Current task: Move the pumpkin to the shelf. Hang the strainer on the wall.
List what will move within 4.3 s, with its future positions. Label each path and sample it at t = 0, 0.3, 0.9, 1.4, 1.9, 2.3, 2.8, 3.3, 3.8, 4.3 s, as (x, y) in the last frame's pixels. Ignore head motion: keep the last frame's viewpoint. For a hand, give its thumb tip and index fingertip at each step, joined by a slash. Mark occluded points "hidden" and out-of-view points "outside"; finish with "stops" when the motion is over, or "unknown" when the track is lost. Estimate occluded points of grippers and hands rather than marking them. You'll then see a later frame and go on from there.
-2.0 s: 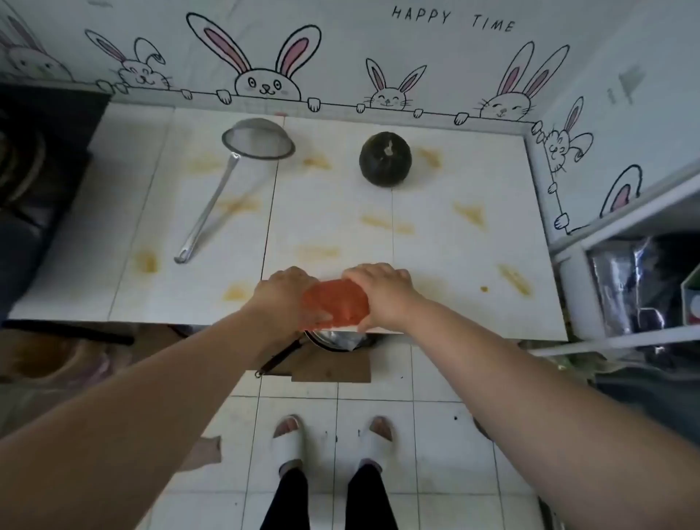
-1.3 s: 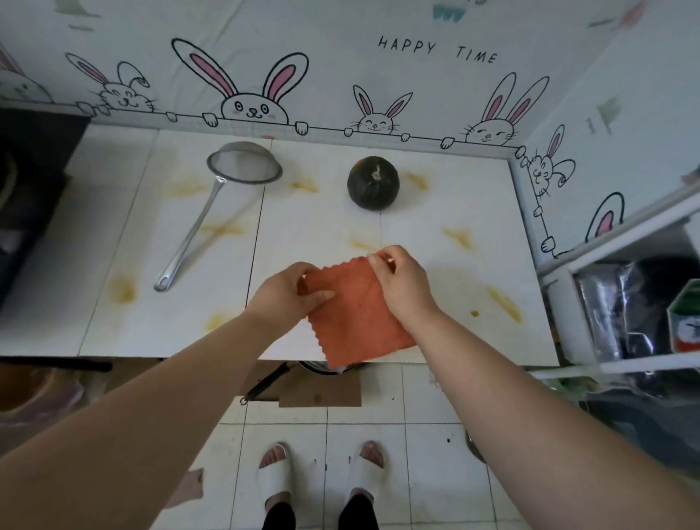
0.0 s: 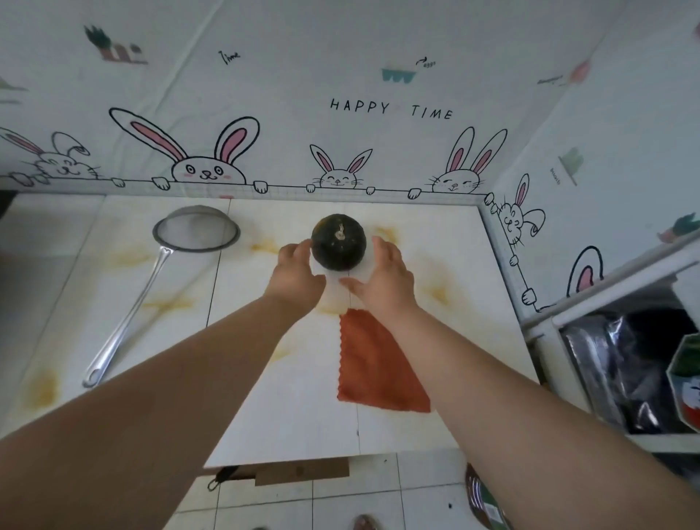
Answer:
small dark green pumpkin: (338, 243) (334, 238) (382, 244) (631, 246) outside outside outside outside stops
left hand: (321, 275)/(310, 239) (321, 257)/(309, 226) (359, 281)/(369, 239) (576, 274)/(588, 234) outside outside outside outside (310, 255)/(319, 207) (118, 324)/(116, 290)
right hand: (340, 277)/(373, 237) (319, 264)/(351, 210) (363, 275)/(395, 214) (578, 292)/(648, 202) outside outside outside outside (336, 216)/(352, 173) (178, 306)/(199, 260)

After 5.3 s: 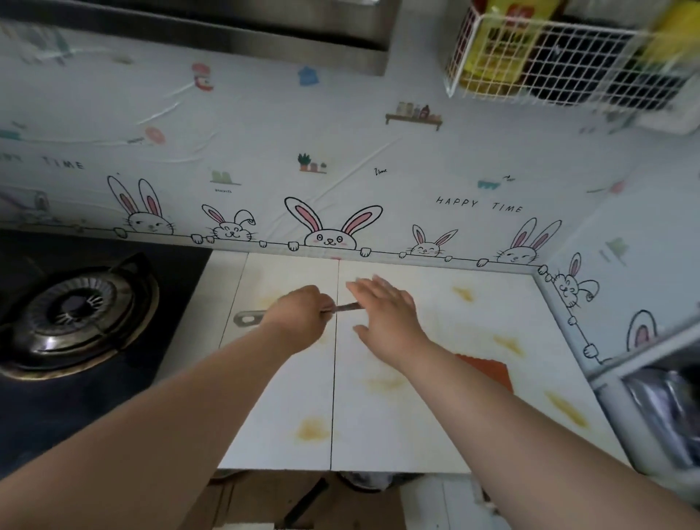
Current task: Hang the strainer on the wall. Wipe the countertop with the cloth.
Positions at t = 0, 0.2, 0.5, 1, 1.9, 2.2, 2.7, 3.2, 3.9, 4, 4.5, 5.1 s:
orange cloth: (488, 374) (488, 374) (488, 374) (488, 374) (488, 374) (488, 374) (488, 374) (488, 374) (477, 393) (472, 390) (447, 353) (459, 386)
metal mesh strainer: (341, 308) (379, 303) (458, 279) (581, 243) (671, 104) (661, 105) (628, 120) (620, 139) (620, 139) (620, 139) hidden hidden
left hand: (328, 307)/(328, 315) (370, 296)/(375, 298) (458, 267)/(480, 251) (656, 271)/(651, 215) outside outside (689, 177)/(674, 122) (531, 287)/(518, 263) (437, 414)/(415, 343) (437, 419)/(410, 347) stops
right hand: (355, 321)/(349, 278) (380, 310)/(378, 295) (468, 282)/(465, 286) (644, 221)/(646, 236) outside outside outside (584, 256)/(598, 222) (463, 403)/(450, 374) (457, 402)/(443, 375) (432, 366)/(424, 343) (447, 399)/(441, 372)

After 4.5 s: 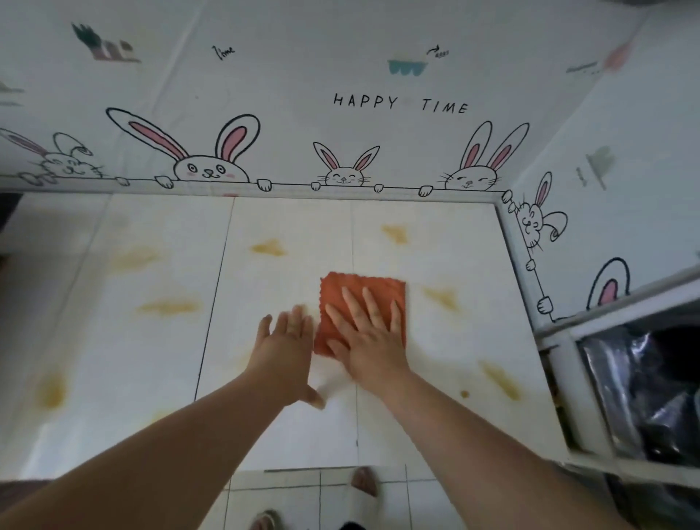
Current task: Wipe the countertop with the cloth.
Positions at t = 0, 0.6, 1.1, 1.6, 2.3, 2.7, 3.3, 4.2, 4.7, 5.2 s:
orange cloth: (362, 315) (374, 359) (421, 388) (448, 399) (503, 394) (503, 351) (456, 325) (416, 233) (369, 233) (483, 221)
left hand: (324, 400)/(306, 310) (323, 404)/(307, 312) (360, 345)/(367, 304) (405, 349)/(364, 302) (403, 348)/(372, 301) (401, 350)/(372, 303) (404, 349)/(373, 302) (404, 345)/(372, 299) (400, 345)/(368, 305) (400, 344)/(366, 306)
right hand: (330, 337)/(329, 305) (343, 378)/(346, 342) (414, 426)/(411, 389) (443, 406)/(451, 387) (483, 422)/(491, 385) (474, 357)/(500, 331) (428, 338)/(441, 307) (394, 234)/(397, 216) (359, 240)/(347, 225) (467, 229)/(477, 209)

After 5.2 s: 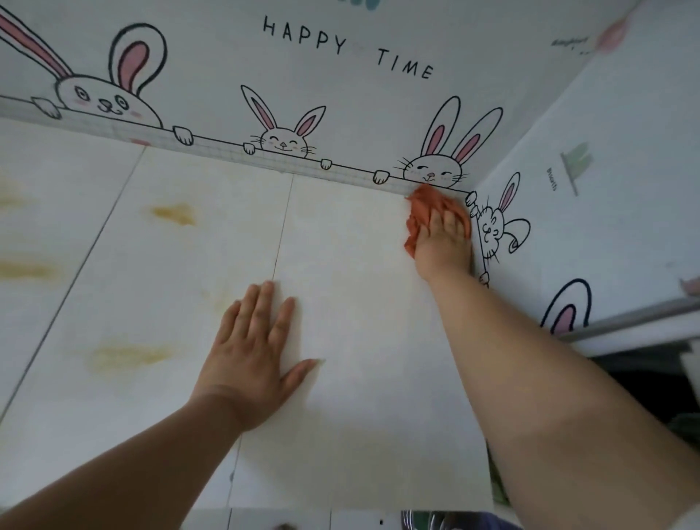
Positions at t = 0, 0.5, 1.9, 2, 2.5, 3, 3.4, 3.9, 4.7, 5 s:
orange cloth: (437, 219) (435, 253) (405, 231) (331, 250) (365, 228) (440, 289) (350, 283) (311, 375) (236, 214) (233, 191)
left hand: (312, 351)/(282, 300) (312, 353)/(283, 301) (310, 353)/(285, 291) (310, 353)/(283, 292) (304, 346)/(283, 297) (295, 344)/(285, 293) (292, 345)/(285, 294) (269, 333)/(277, 290) (78, 309)/(97, 274) (81, 308)/(97, 274)
right hand: (420, 226)/(435, 207) (415, 261)/(454, 259) (379, 237)/(396, 217) (311, 267)/(316, 239) (340, 239)/(357, 215) (408, 308)/(432, 286) (332, 310)/(338, 281) (288, 430)/(289, 383) (207, 236)/(213, 207) (206, 201)/(215, 177)

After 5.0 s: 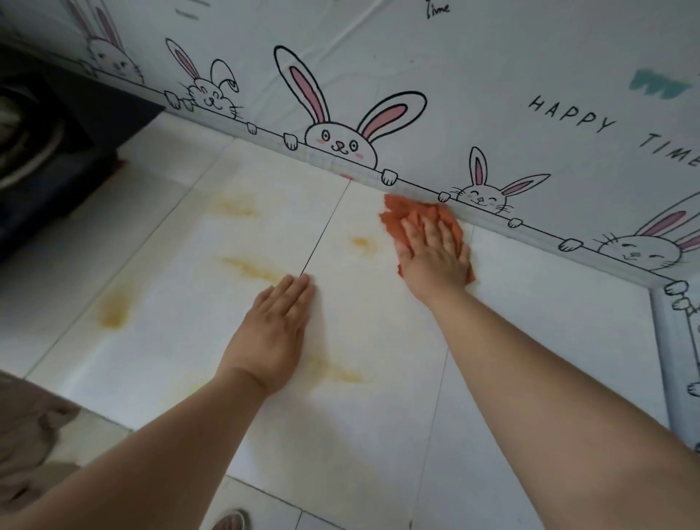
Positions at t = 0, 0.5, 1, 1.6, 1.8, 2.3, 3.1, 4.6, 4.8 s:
orange cloth: (424, 234) (350, 279) (358, 238) (398, 314) (351, 422) (352, 359) (309, 311) (253, 282) (259, 237)
left hand: (299, 316)/(307, 287) (300, 315)/(307, 288) (295, 313)/(300, 294) (294, 316)/(302, 296) (298, 315)/(303, 296) (296, 320)/(304, 301) (207, 319)/(218, 308) (198, 299)/(210, 264) (205, 284)/(216, 247)
right hand: (401, 239)/(407, 217) (330, 306)/(323, 282) (332, 261)/(331, 236) (370, 345)/(368, 310) (334, 473)/(318, 431) (318, 400)/(323, 358) (274, 334)/(284, 298) (218, 298)/(220, 267) (231, 249)/(239, 224)

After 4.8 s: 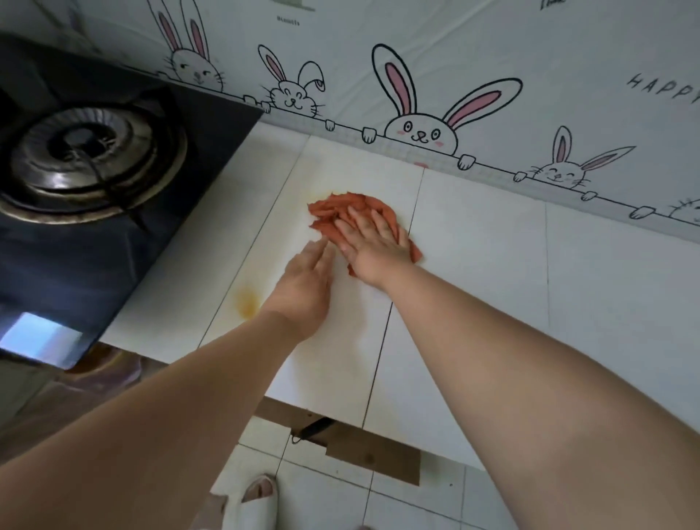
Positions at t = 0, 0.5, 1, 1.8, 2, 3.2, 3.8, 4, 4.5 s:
orange cloth: (361, 226) (371, 239) (351, 169) (295, 213) (330, 170) (301, 136) (215, 286) (226, 367) (298, 318)
left hand: (327, 272)/(329, 238) (330, 271)/(334, 245) (330, 273)/(335, 247) (331, 279)/(335, 260) (331, 268)/(337, 243) (205, 306)/(207, 274) (172, 311)/(164, 281) (180, 329)/(190, 298) (211, 334)/(205, 301)
right hand: (339, 239)/(338, 216) (353, 256)/(350, 233) (325, 177)/(332, 157) (307, 224)/(291, 213) (311, 192)/(307, 171) (272, 156)/(268, 136) (191, 326)/(179, 311) (242, 360)/(211, 386) (262, 330)/(251, 295)

